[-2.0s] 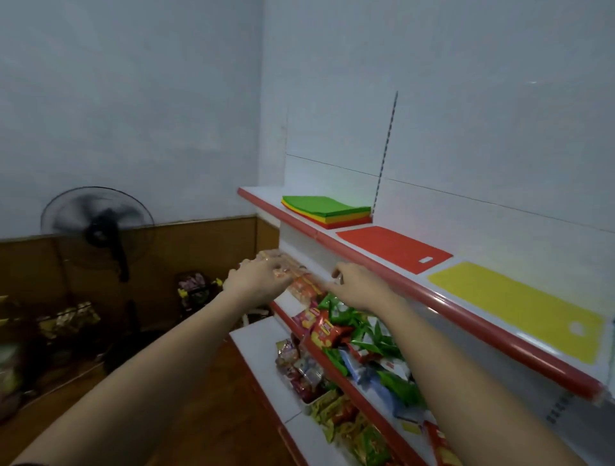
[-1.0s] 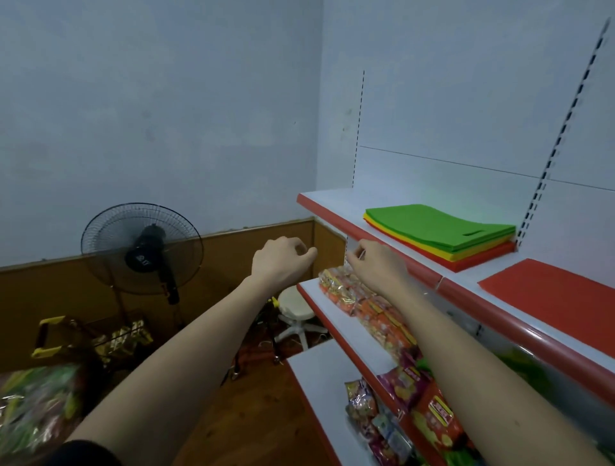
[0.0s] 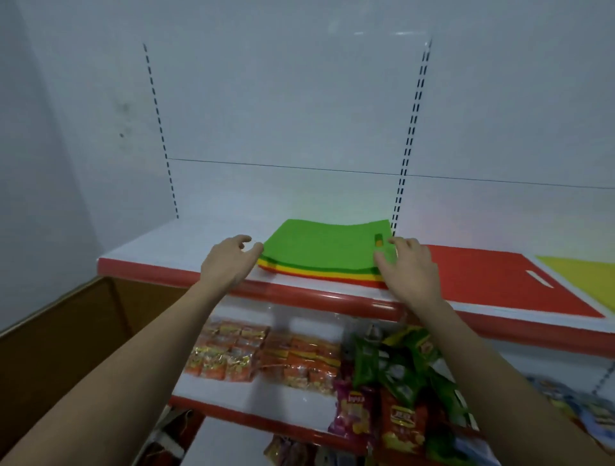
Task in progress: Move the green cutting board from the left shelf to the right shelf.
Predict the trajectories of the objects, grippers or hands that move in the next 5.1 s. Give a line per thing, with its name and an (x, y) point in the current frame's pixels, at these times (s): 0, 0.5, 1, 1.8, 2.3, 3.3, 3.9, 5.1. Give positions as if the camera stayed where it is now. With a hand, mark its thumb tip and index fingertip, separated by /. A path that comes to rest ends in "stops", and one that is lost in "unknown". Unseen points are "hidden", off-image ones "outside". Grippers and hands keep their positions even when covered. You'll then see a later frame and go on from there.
green cutting board: (327, 244) (329, 245) (333, 246) (338, 228) (356, 256) outside outside outside
left hand: (261, 243)/(251, 238) (273, 225)/(277, 247) (280, 247)/(274, 243) (281, 227)/(283, 213) (291, 263)/(296, 239) outside outside outside
right hand: (377, 251)/(390, 240) (380, 247)/(381, 245) (386, 252)/(398, 255) (407, 240)/(406, 228) (428, 286)/(433, 261) outside unknown

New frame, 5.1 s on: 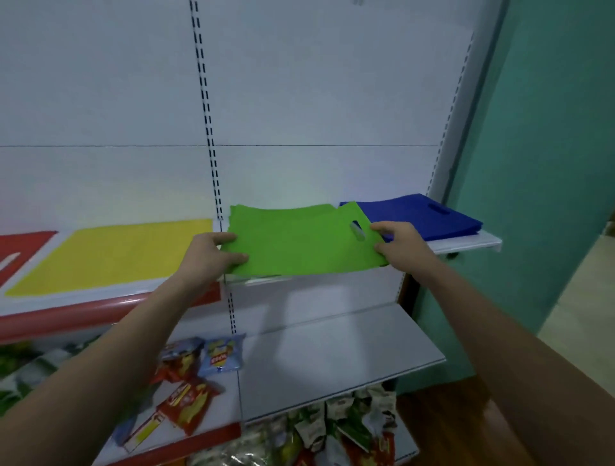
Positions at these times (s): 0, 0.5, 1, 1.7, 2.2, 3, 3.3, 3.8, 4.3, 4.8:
green cutting board: (303, 240) (291, 233) (287, 229) stops
left hand: (246, 262)/(233, 239) (254, 247)/(233, 232) (241, 238)/(226, 237) outside unknown
right hand: (381, 246)/(373, 227) (353, 226)/(352, 220) (316, 215)/(322, 222) (15, 384)/(80, 369) unknown

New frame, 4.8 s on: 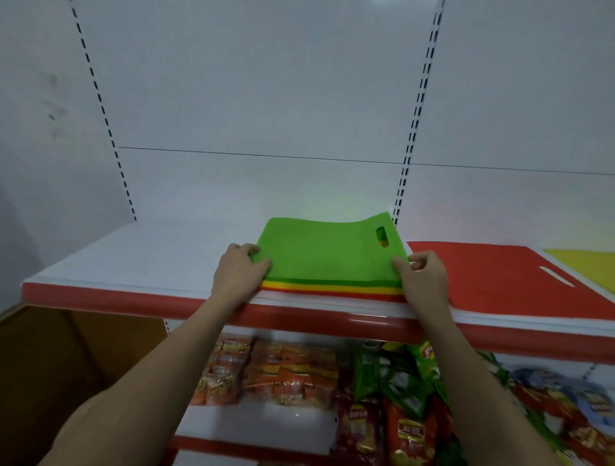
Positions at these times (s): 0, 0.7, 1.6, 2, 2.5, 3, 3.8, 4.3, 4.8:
green cutting board: (329, 250) (332, 247) (341, 238) (443, 301) outside outside outside outside outside
left hand: (270, 258)/(258, 250) (279, 265)/(260, 261) (268, 250)/(274, 236) (347, 297)/(352, 251) (569, 385)/(565, 338) outside outside outside outside
right hand: (396, 258)/(407, 261) (413, 265)/(412, 264) (444, 281)/(424, 245) outside/(580, 343) outside unknown

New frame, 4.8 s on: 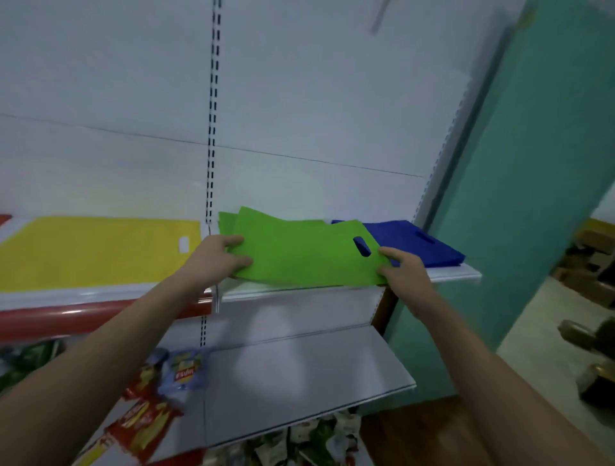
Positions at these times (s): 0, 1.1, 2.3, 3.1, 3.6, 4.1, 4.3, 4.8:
green cutting board: (306, 252) (278, 243) stops
left hand: (249, 259)/(241, 237) (226, 256)/(210, 245) unknown
right hand: (385, 270)/(381, 250) (302, 246)/(302, 251) unknown

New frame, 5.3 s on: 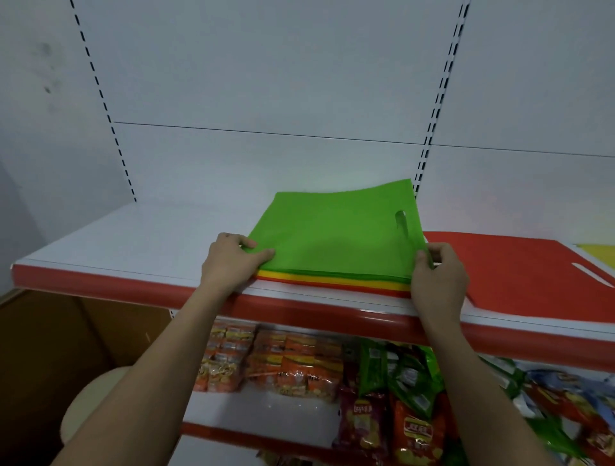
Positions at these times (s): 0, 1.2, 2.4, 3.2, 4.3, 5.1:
green cutting board: (338, 232) (504, 279) hidden outside outside outside
left hand: (273, 249)/(254, 252) (382, 273)/(388, 232) outside outside outside outside
right hand: (426, 251)/(423, 249) outside unknown

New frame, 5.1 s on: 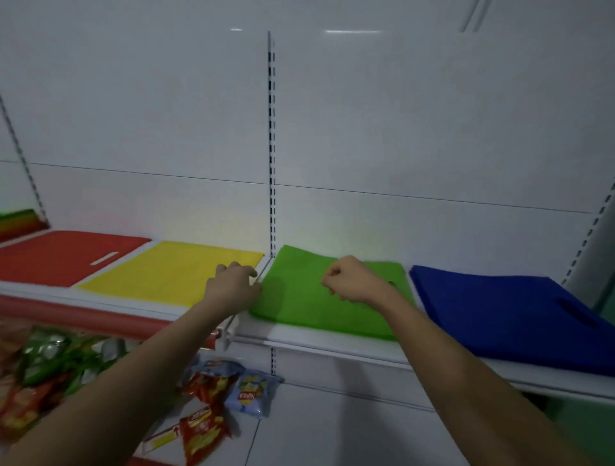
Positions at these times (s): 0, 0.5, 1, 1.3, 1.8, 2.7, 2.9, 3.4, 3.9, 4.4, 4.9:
green cutting board: (13, 215) (13, 215) (13, 215) (13, 215) (13, 215) (13, 215) (13, 215) (3, 235) (23, 239) (23, 235) outside
left hand: (260, 281)/(254, 271) (49, 321)/(28, 354) outside outside outside outside outside outside outside outside outside
right hand: (326, 282)/(332, 291) (86, 335)/(116, 349) outside outside outside outside outside outside outside outside outside

